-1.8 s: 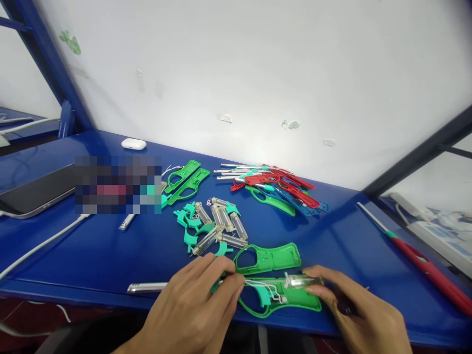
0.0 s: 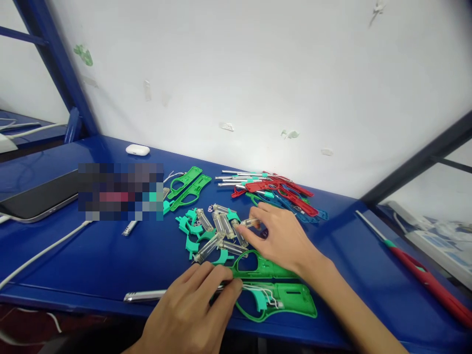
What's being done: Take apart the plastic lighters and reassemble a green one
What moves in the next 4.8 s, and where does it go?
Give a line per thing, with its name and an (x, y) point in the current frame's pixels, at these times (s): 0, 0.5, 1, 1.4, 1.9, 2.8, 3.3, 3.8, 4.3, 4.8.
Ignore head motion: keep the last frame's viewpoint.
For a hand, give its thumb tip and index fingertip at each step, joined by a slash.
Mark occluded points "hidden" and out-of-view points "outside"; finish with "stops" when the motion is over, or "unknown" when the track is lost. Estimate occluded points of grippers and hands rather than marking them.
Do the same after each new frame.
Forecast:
clear fuel tank: (251, 224) (244, 225) (244, 226) (247, 224) (275, 206) (295, 307) (291, 311) stops
metal nozzle tube with wires: (153, 295) (153, 295) (152, 295) (154, 295) (152, 295) (156, 295) (161, 296) (160, 294) (149, 295) (141, 294)
teal lighter trigger: (260, 298) (260, 298) (260, 298) (260, 298) (260, 298) (260, 298) (260, 298) (265, 300) (258, 299) (250, 295)
left hand: (223, 294)/(242, 288) (227, 293)/(244, 285) (226, 295)/(242, 289) (226, 299)/(242, 290) (225, 295)/(241, 289) (236, 287)/(245, 287) (234, 291)/(258, 292) (257, 284)/(261, 293) (232, 287)/(260, 302) (247, 292)/(258, 293)
right hand: (237, 225)/(259, 233) (233, 226)/(253, 232) (231, 226)/(253, 232) (227, 228)/(255, 229) (256, 216)/(281, 222) (273, 304)/(287, 316) (278, 303)/(293, 323) (288, 307)/(298, 322) (282, 305)/(295, 320) (284, 304)/(296, 320)

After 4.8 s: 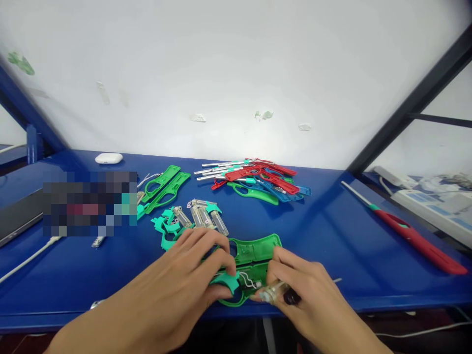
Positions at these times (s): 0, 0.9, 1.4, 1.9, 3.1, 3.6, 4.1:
clear fuel tank: (273, 292) (273, 292) (275, 288) (298, 256) (306, 237) (314, 226) (229, 221)
dark-handled screwdriver: (293, 296) (293, 296) (294, 293) (315, 265) (322, 251) (285, 242) (250, 234)
green lighter casing half: (252, 279) (245, 282) (245, 276) (269, 247) (290, 223) (297, 216) (301, 224)
green lighter casing half: (252, 249) (252, 249) (252, 249) (252, 249) (248, 226) (259, 199) (237, 194)
metal nozzle tube with wires: (97, 304) (194, 277) hidden hidden (238, 173) hidden hidden
teal lighter trigger: (226, 282) (199, 251) stops
left hand: (223, 281)/(233, 279) (187, 286)/(197, 271) unknown
right hand: (270, 284)/(278, 297) (273, 282)/(279, 296) (267, 281)/(279, 296) (281, 253)/(301, 267) (300, 235)/(310, 250) (314, 234)/(310, 243) (227, 221)/(228, 221)

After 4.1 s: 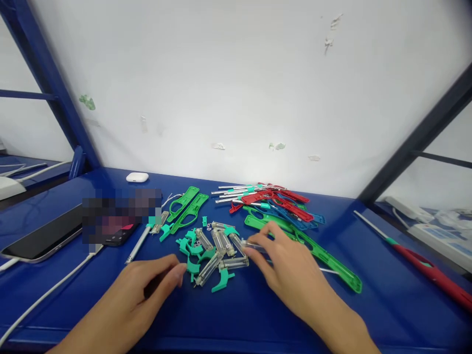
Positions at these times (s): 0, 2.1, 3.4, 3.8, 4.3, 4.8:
dark-handled screwdriver: (271, 262) (303, 335) (333, 284) (325, 268) (315, 263) (319, 260)
red utility lighter: hidden (258, 317) hidden (249, 295) stops
right hand: (249, 246)/(249, 246) (262, 325)/(255, 300) (349, 282)/(343, 281) (346, 262)/(315, 263) (317, 265)/(319, 249) (326, 259)/(326, 248)

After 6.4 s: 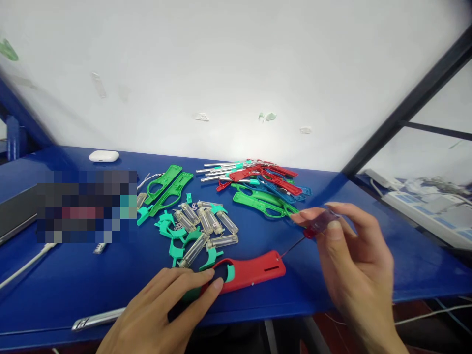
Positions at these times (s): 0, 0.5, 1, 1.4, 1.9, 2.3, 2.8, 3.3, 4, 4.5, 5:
dark-handled screwdriver: (316, 227) (318, 237) (318, 235) (323, 236) (322, 231) (318, 226) (323, 231) (318, 234) (314, 234) (321, 246) (346, 231)
right hand: (326, 226)/(327, 208) (320, 240)/(333, 233) (315, 235)/(333, 231) (312, 233)/(336, 233) (312, 231)/(336, 213) (317, 228)/(328, 210) (317, 229)/(332, 209) (305, 235)/(336, 219) (300, 239)/(333, 218) (302, 244)/(337, 238) (332, 227)/(351, 211)

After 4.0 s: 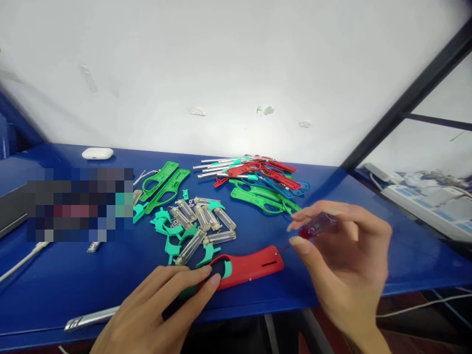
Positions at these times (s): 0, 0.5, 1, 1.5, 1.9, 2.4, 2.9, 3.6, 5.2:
dark-handled screwdriver: (311, 229) (319, 241) (344, 225) (291, 257) (284, 263) (291, 266) (296, 266) hidden (323, 291)
red utility lighter: (237, 268) (236, 268) (236, 269) (236, 268) (236, 270) (236, 270) (235, 271) (234, 271) (263, 272)
left hand: (184, 295)/(219, 282) (183, 296)/(218, 279) (181, 298)/(218, 281) (181, 294)/(216, 280) (183, 295)/(219, 281) (184, 299)/(220, 283) (178, 295)/(219, 283) (180, 299)/(217, 283) (184, 295)/(198, 274)
right hand: (297, 234)/(331, 212) (299, 240)/(335, 233) (330, 222)/(350, 205) (265, 239)/(288, 270) (280, 246)/(276, 262) (297, 252)/(274, 252) (305, 251)/(280, 253) (228, 210)/(233, 218) (307, 268)/(283, 251)

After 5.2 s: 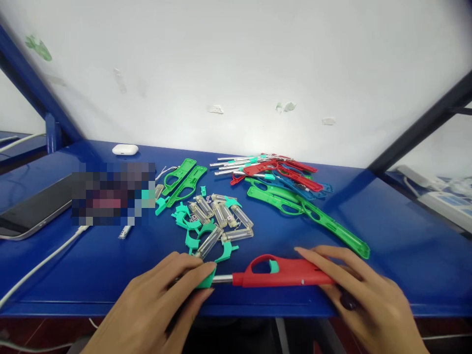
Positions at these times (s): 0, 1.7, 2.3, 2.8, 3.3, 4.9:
dark-handled screwdriver: (348, 300) (337, 299) (332, 297) (334, 293) (372, 286) (396, 297)
red utility lighter: (282, 272) (272, 271) (276, 271) (266, 267) (262, 265) hidden
clear fuel tank: hidden hidden hidden (298, 281) (289, 282) (333, 266)
teal lighter trigger: hidden hidden hidden (249, 276) (243, 279) (246, 336)
left hand: (203, 286)/(216, 267) (229, 276)/(241, 284) (243, 279)/(251, 282) (237, 268)/(245, 266) (211, 282)/(233, 264) unknown
right hand: (328, 273)/(302, 253) (296, 280)/(285, 259) (291, 279)/(287, 259) (292, 282)/(290, 252) (326, 263)/(327, 245) (341, 272)/(331, 264)

